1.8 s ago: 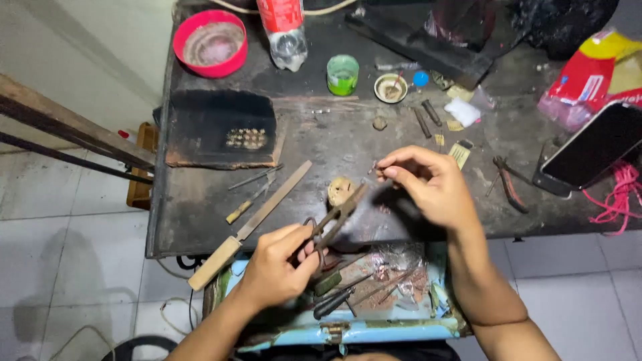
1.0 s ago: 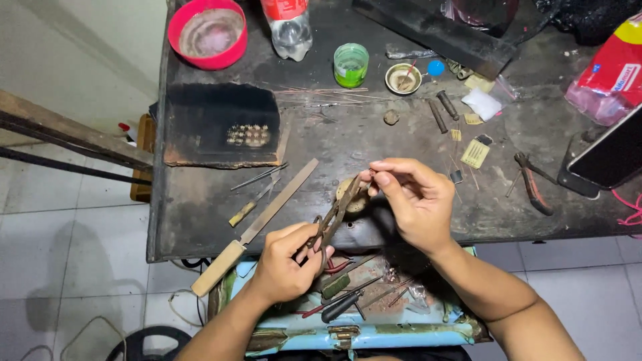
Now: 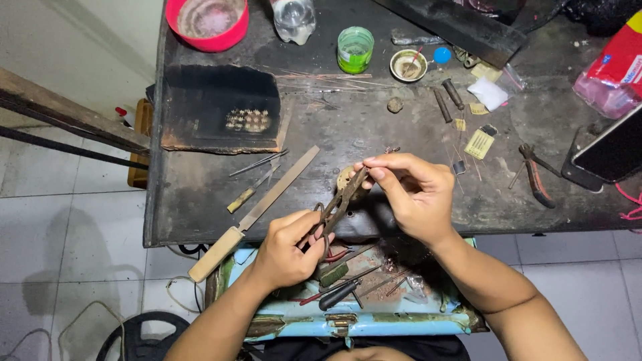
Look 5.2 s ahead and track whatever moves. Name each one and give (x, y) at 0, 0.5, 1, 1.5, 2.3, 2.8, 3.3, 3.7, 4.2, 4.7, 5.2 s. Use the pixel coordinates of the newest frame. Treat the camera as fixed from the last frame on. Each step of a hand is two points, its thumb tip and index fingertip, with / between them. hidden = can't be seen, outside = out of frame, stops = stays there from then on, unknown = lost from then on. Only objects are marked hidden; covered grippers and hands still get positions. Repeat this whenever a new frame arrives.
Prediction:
small copper jewelry piece: (366, 166) (370, 170) (373, 178) (372, 172) (368, 175) (367, 177) (371, 176) (370, 172) stops
left hand: (324, 233)/(318, 241) (331, 236)/(338, 231) (337, 240)/(344, 237) (338, 241)/(338, 240) (333, 238)/(324, 244) (333, 238)/(324, 243) (336, 240)/(342, 235) (341, 242)/(342, 240) (336, 242)/(337, 239) (335, 245)/(335, 239) (333, 242)/(326, 244)
right hand: (371, 164)/(365, 160) (375, 168)/(369, 165) (370, 178)/(378, 178) (375, 174)/(378, 169) (371, 179)/(377, 177) (369, 181)/(374, 178) (368, 178)/(375, 178) (373, 173)/(379, 170) (378, 172)/(375, 162) (379, 173)/(378, 163) (372, 171)/(373, 161)

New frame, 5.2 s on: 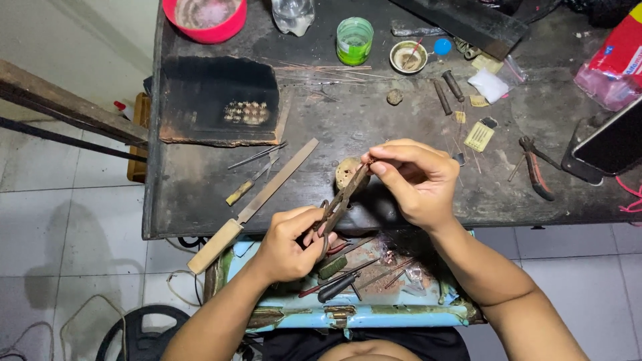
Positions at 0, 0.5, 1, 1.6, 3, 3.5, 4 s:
left hand: (333, 233)/(326, 235) (324, 228)/(319, 233) (321, 227)/(317, 233) (321, 228)/(318, 232) (328, 231)/(333, 227) (321, 228)/(320, 231) (321, 228)/(318, 234)
right hand: (373, 161)/(373, 152) (371, 163)/(375, 157) (368, 165)/(374, 161) (370, 167)/(376, 166) (375, 167)/(383, 167) (372, 170)/(380, 170) (372, 170)/(378, 172)

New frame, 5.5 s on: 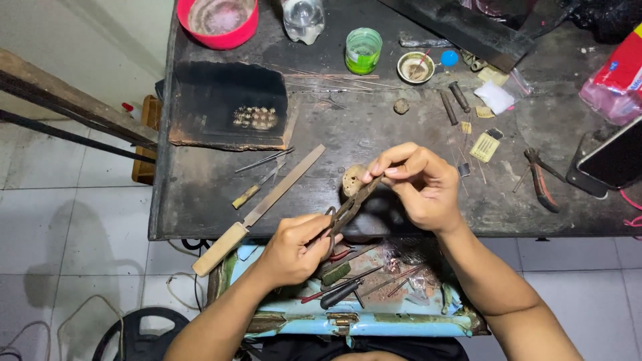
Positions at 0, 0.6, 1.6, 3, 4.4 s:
left hand: (330, 235)/(339, 231) (333, 241)/(330, 243) (325, 234)/(322, 239) (324, 233)/(324, 236) (329, 237)/(334, 235)

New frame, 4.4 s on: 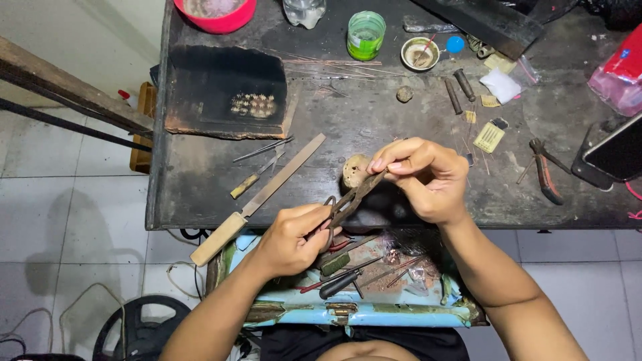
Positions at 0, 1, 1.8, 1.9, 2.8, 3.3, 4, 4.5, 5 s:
rusty metal shears: (348, 205) (342, 218) (341, 206) (340, 205) (344, 202) (345, 204) (344, 204) (346, 203) (310, 189)
small copper jewelry piece: (386, 170) (393, 175) (392, 175) (391, 173) (393, 166) (388, 170) (383, 173) (382, 170) (392, 149)
left hand: (328, 228)/(333, 226) (325, 232)/(328, 225) (324, 221)/(324, 218) (322, 222)/(323, 218) (326, 225)/(326, 225) (326, 224)/(326, 226) (329, 224)/(326, 224) (327, 224)/(331, 222) (316, 205)/(320, 198)
right hand: (380, 172)/(390, 174) (396, 177)/(393, 172) (395, 178)/(394, 170) (393, 176)/(393, 167) (395, 169)/(401, 164) (387, 173)/(396, 170) (379, 175)/(388, 176) (380, 171)/(388, 172) (415, 117)/(417, 112)

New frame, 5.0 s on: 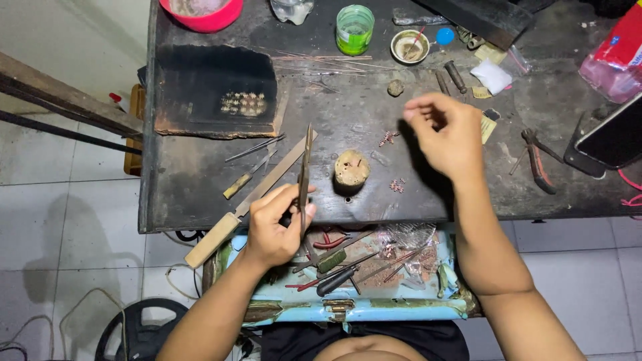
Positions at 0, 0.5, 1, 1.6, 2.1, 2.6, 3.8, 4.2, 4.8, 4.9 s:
rusty metal shears: (304, 186) (300, 175) (303, 172) (303, 172) (305, 172) (278, 142) (287, 164) stops
small copper jewelry piece: (385, 143) (392, 129) hidden hidden hidden hidden hidden hidden hidden hidden
small copper jewelry piece: hidden hidden hidden (400, 180) (380, 146) (353, 130) (371, 142) (376, 138) (377, 150) (376, 152)
left hand: (310, 202)/(314, 194) (292, 196)/(281, 182) unknown
right hand: (408, 110)/(410, 105) (402, 129)/(398, 124) (413, 163)/(406, 158) (407, 184)/(404, 176) (379, 148)/(382, 139) (350, 137)/(353, 120) (373, 147)/(372, 137) (379, 144)/(372, 131) (381, 157)/(372, 142) (375, 158)/(369, 138)

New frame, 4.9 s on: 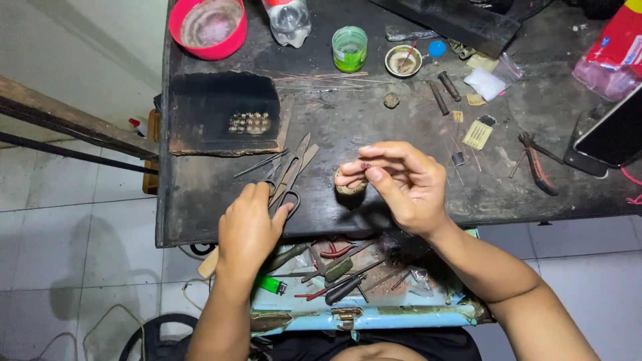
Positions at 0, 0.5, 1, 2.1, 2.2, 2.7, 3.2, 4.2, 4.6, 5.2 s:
rusty metal shears: (290, 176) (283, 169) (315, 195) (336, 200) (335, 200) (335, 201) (331, 200) (331, 198) (332, 198) (339, 203)
left hand: (288, 212)/(267, 202) (279, 198)/(272, 194) (323, 214)/(320, 201) (323, 227)/(320, 211) (322, 228)/(321, 212) (322, 227)/(322, 212) (323, 226)/(318, 212) (319, 221)/(316, 209) (317, 222)/(318, 211) (319, 228)/(328, 214)
right hand: (364, 171)/(358, 152) (366, 173)/(361, 147) (361, 168)/(355, 157) (372, 162)/(371, 153) (371, 163)/(370, 154) (370, 164)/(367, 158) (372, 164)/(376, 159) (366, 167)/(376, 162) (369, 168)/(380, 165) (370, 173)/(384, 172)

